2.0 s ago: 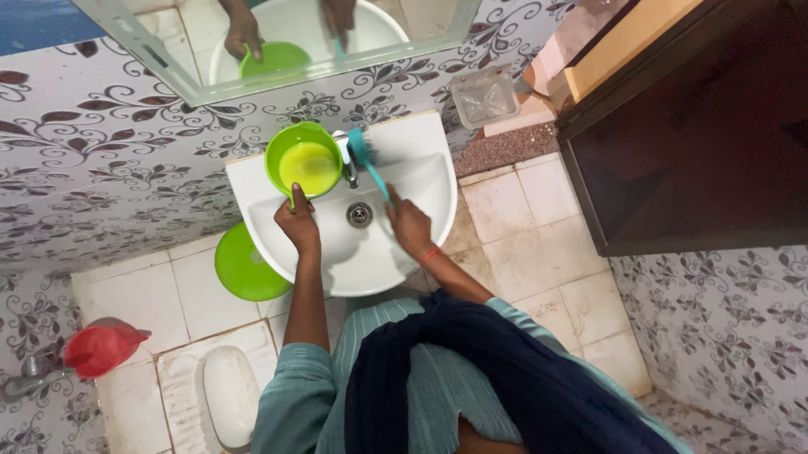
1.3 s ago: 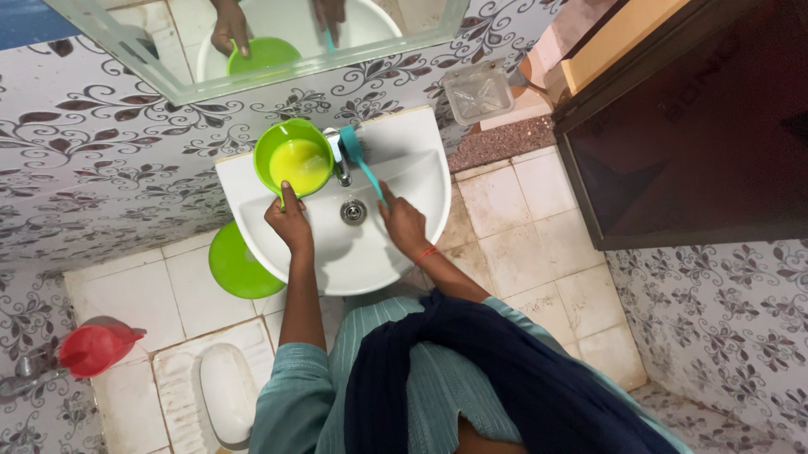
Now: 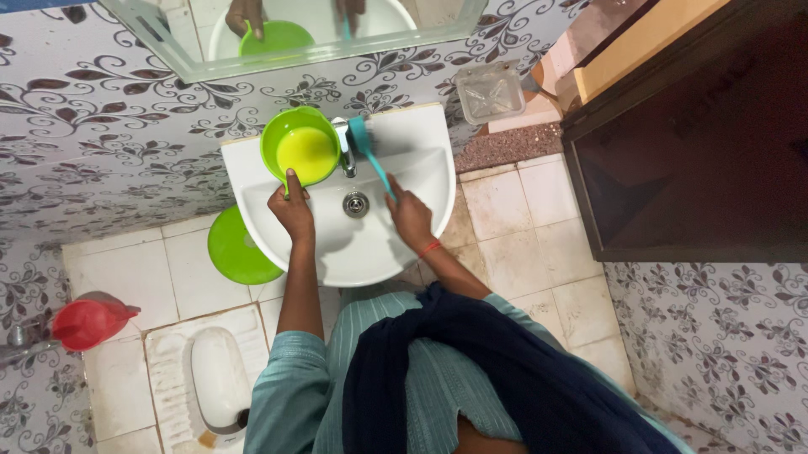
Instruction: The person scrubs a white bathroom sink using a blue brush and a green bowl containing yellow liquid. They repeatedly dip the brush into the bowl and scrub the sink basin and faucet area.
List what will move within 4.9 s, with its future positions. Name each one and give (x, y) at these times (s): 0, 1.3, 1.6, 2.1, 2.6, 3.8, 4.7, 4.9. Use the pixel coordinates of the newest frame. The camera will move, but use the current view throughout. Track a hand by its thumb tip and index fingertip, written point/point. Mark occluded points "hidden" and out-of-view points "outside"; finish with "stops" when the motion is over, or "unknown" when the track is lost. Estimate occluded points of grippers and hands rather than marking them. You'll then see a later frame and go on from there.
green plastic bowl with handle: (300, 146) (301, 148) (299, 149) (298, 146) (299, 146) (299, 151) (257, 160) (259, 160)
blue scrub brush: (372, 159) (373, 156) (420, 144) (371, 169) (375, 184) (385, 213) (347, 160) (347, 169)
left hand: (289, 171)/(304, 197) (290, 174)/(304, 198) (289, 175)/(303, 200) (287, 172)/(303, 196) (288, 171)/(302, 197) (286, 175)/(299, 202) (243, 184)/(261, 208) (245, 185)/(262, 205)
right hand: (386, 197)/(390, 174) (388, 197)/(391, 173) (424, 182)/(432, 162) (386, 204)/(388, 183) (388, 215)/(390, 193) (403, 232)/(391, 227) (372, 201)/(372, 174) (371, 210)/(371, 183)

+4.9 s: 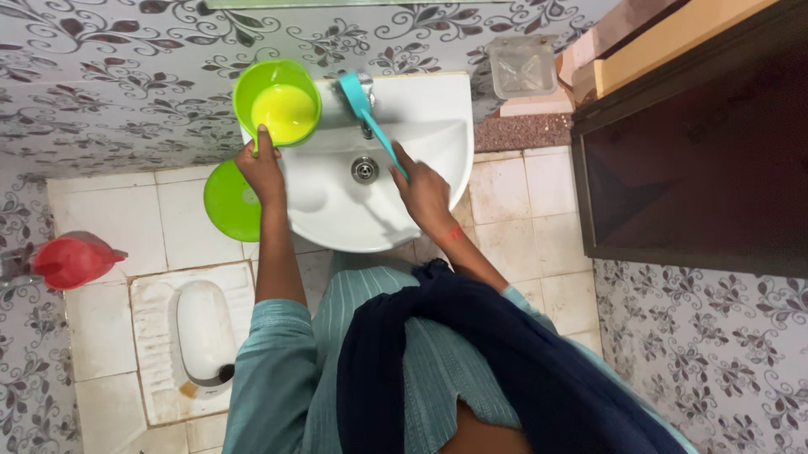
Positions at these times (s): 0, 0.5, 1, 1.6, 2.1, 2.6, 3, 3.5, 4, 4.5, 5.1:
blue scrub brush: (371, 122) (387, 103) (389, 115) (394, 165) (376, 154) (358, 160) (354, 134) (370, 142) (357, 133) (347, 122) (345, 122)
right hand: (391, 169)/(394, 140) (402, 147)/(406, 119) (408, 161)/(411, 135) (411, 208)/(413, 180) (398, 194)/(399, 169) (378, 194)/(377, 167) (372, 175)/(373, 147) (390, 185)/(391, 158) (377, 173)/(379, 147) (365, 160)/(366, 133) (360, 157)/(361, 131)

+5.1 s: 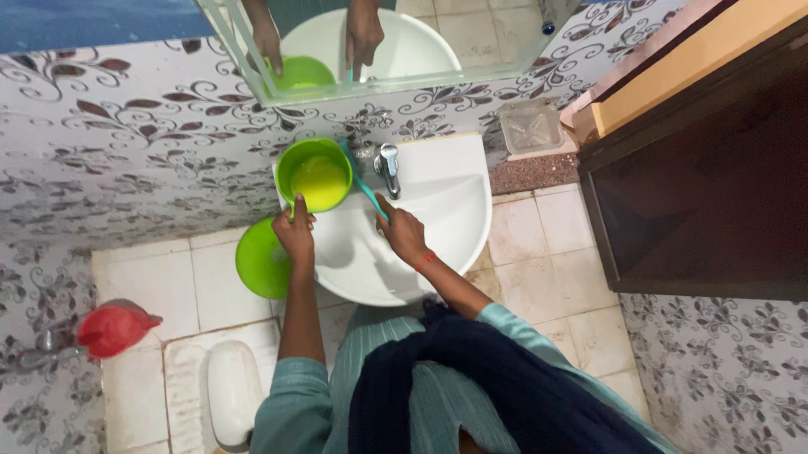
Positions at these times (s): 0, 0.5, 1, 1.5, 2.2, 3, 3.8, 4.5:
green plastic bowl with handle: (314, 174) (316, 174) (314, 173) (301, 176) (302, 179) (304, 183) stops
blue scrub brush: (362, 185) (363, 183) (370, 191) (377, 203) (377, 197) (369, 197) (347, 174) (342, 186)
left hand: (299, 196)/(310, 214) (301, 194)/(310, 217) (299, 193)/(308, 216) (290, 198)/(301, 221) (293, 202)/(304, 224) (292, 207)/(303, 227) (283, 210)/(294, 228) (286, 210)/(297, 233)
right hand: (377, 216)/(377, 193) (375, 213)/(377, 191) (385, 225)/(386, 202) (395, 235)/(395, 212) (395, 227)/(395, 205) (386, 229)/(387, 207) (369, 209)/(368, 186) (360, 212)/(357, 190)

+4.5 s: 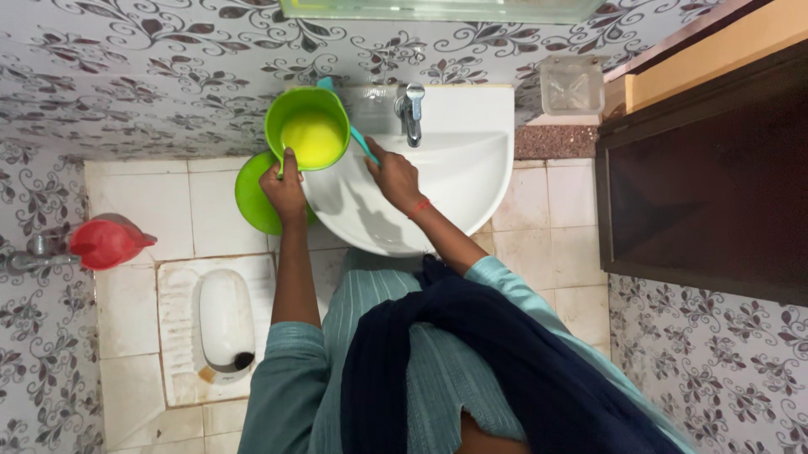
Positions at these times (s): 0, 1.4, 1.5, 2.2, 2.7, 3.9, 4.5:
blue scrub brush: (351, 130) (329, 142) (336, 140) (383, 144) (355, 134) (395, 170) (460, 173)
right hand: (368, 162)/(367, 136) (359, 166)/(350, 146) (372, 170)/(364, 148) (399, 186)/(402, 157) (374, 180)/(375, 152) (414, 211)/(416, 184) (472, 214)/(477, 189)

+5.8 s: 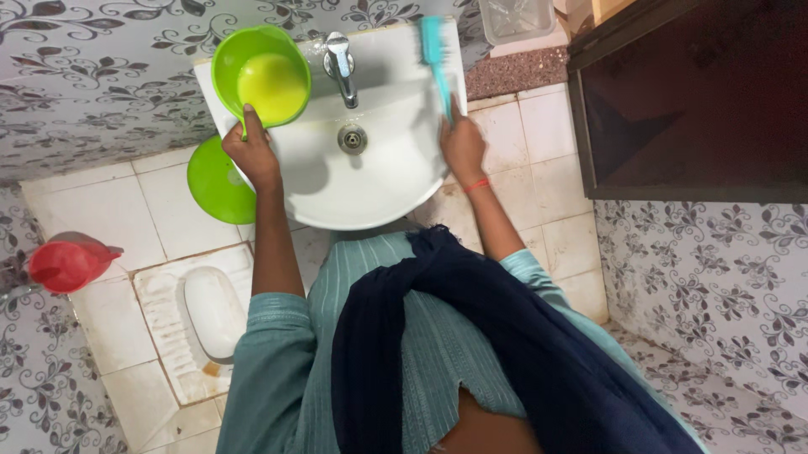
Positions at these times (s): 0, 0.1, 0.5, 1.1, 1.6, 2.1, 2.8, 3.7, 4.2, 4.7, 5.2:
green plastic bowl with handle: (261, 77) (263, 76) (266, 76) (220, 84) stops
blue scrub brush: (439, 73) (466, 66) (380, 89) (373, 132) (424, 132) (373, 136) (384, 135) (317, 162) (360, 149) (391, 133) (398, 134)
left hand: (246, 106)/(264, 137) (247, 106)/(265, 137) (248, 106)/(265, 135) (197, 115)/(220, 138) (206, 116)/(227, 146) stops
right hand: (442, 117)/(453, 91) (466, 113)/(477, 84) (397, 140)/(402, 109) (391, 171)/(394, 143) (437, 134)/(434, 144) (383, 130)/(384, 140) (394, 133)/(392, 144) (342, 187)/(340, 167) (373, 171)/(372, 157) (407, 159)/(401, 140) (410, 153)/(409, 141)

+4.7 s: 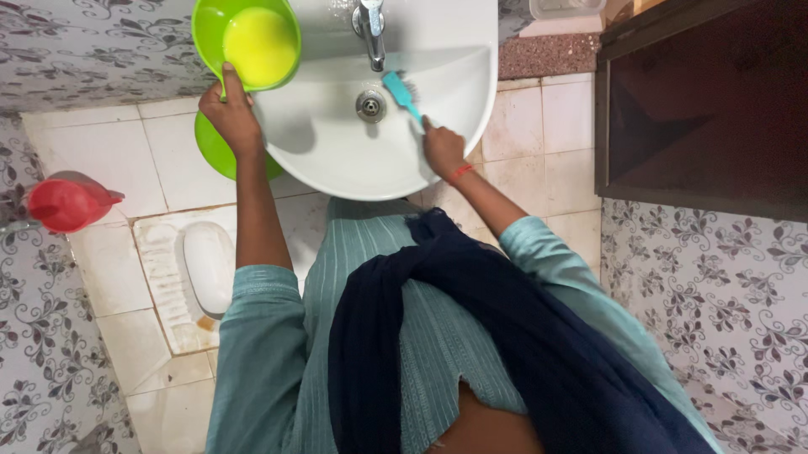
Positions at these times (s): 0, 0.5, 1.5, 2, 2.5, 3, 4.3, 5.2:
blue scrub brush: (412, 108) (420, 110) (382, 127) (426, 104) (422, 114) (419, 129) (315, 138) (438, 122)
right hand: (426, 138)/(421, 117) (430, 131)/(430, 118) (397, 149)/(392, 131) (441, 132)/(438, 116) (437, 144)/(434, 128) (438, 149)/(433, 135) (343, 172)/(339, 150) (458, 153)/(452, 130)

